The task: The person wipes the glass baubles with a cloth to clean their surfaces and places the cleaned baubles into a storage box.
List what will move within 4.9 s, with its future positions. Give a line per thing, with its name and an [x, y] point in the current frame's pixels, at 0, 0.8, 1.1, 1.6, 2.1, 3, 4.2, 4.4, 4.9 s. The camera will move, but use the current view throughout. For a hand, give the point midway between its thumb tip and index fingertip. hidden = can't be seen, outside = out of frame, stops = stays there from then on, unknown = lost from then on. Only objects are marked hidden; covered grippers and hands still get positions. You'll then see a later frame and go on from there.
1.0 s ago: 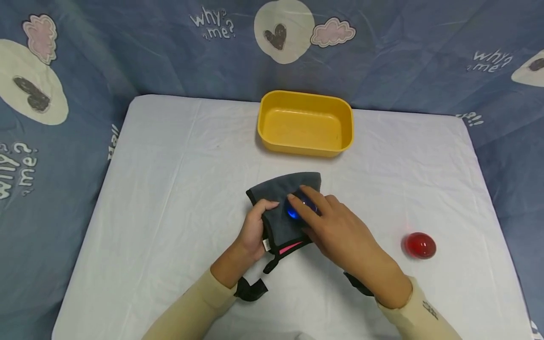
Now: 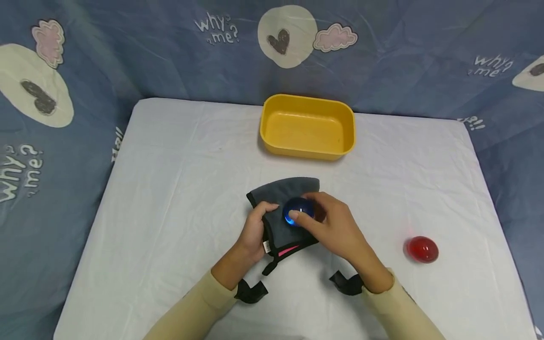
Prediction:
blue glass bauble: [298, 212] [328, 153] [332, 136] [329, 141] [326, 144] [326, 146] stops
folded dark gray cloth: [281, 215] [280, 206] [282, 207] [283, 205] [282, 205] [281, 206] [287, 205] stops
left hand: [276, 204] [259, 193] [259, 193] [261, 192] stops
right hand: [288, 207] [322, 151] [322, 134] [318, 138] [312, 147] [312, 143] [402, 228] [407, 242] [410, 249]

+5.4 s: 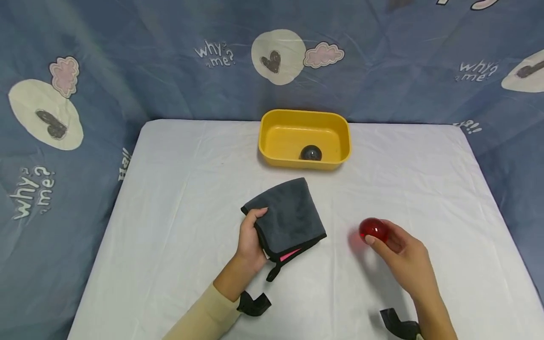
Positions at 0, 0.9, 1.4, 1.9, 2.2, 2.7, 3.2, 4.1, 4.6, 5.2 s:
red glass bauble: [373, 231] [286, 219] [286, 217] [289, 222] [290, 219] [283, 222] [286, 219] [282, 223] [288, 222] [291, 224]
folded dark gray cloth: [286, 218] [277, 220] [276, 221] [279, 223] [277, 219] [275, 223] [276, 223] [274, 223] [277, 224] [278, 229]
left hand: [263, 205] [269, 201] [272, 204] [275, 212] [272, 209] [270, 209] [270, 210] [269, 210] [271, 213] [273, 215]
right hand: [364, 227] [280, 224] [280, 223] [284, 227] [283, 222] [277, 225] [280, 222] [276, 227] [280, 224] [282, 225]

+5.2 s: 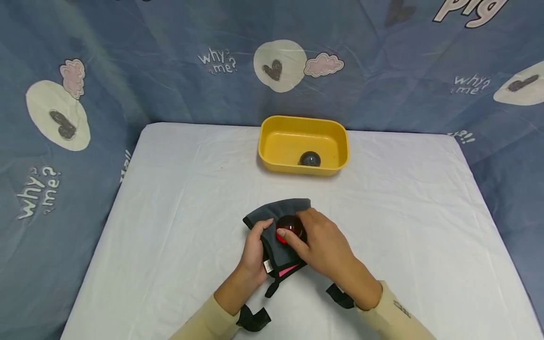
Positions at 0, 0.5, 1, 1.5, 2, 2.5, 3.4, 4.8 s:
red glass bauble: [289, 230] [288, 225] [288, 219] [289, 221] [291, 216] [292, 214] [299, 209] [299, 209]
folded dark gray cloth: [276, 231] [275, 226] [275, 223] [277, 222] [279, 217] [279, 217] [285, 213] [286, 214]
left hand: [271, 218] [270, 213] [267, 210] [271, 208] [274, 204] [272, 204] [278, 200] [277, 198]
right hand: [280, 228] [277, 224] [278, 218] [284, 215] [282, 216] [284, 212] [289, 208] [294, 207]

